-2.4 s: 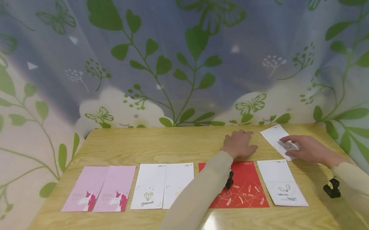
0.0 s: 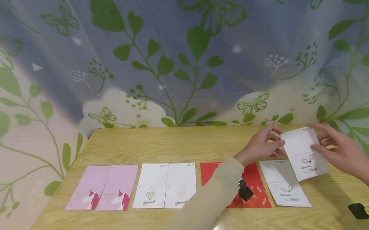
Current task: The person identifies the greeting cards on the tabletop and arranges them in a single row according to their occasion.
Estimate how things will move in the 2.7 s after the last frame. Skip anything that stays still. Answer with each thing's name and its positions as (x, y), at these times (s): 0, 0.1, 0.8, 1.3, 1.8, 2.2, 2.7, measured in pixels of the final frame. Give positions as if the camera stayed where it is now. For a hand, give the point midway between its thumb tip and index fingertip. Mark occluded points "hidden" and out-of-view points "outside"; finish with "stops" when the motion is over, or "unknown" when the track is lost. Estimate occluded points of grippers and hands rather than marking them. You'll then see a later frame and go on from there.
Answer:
white greeting card with winged heart design: (304, 153) (307, 157) (322, 179) (319, 181) (316, 182) stops
left hand: (279, 139) (281, 142) (280, 172) (275, 178) stops
right hand: (304, 134) (307, 137) (316, 155) (310, 162) (311, 163) (311, 164) (310, 173)

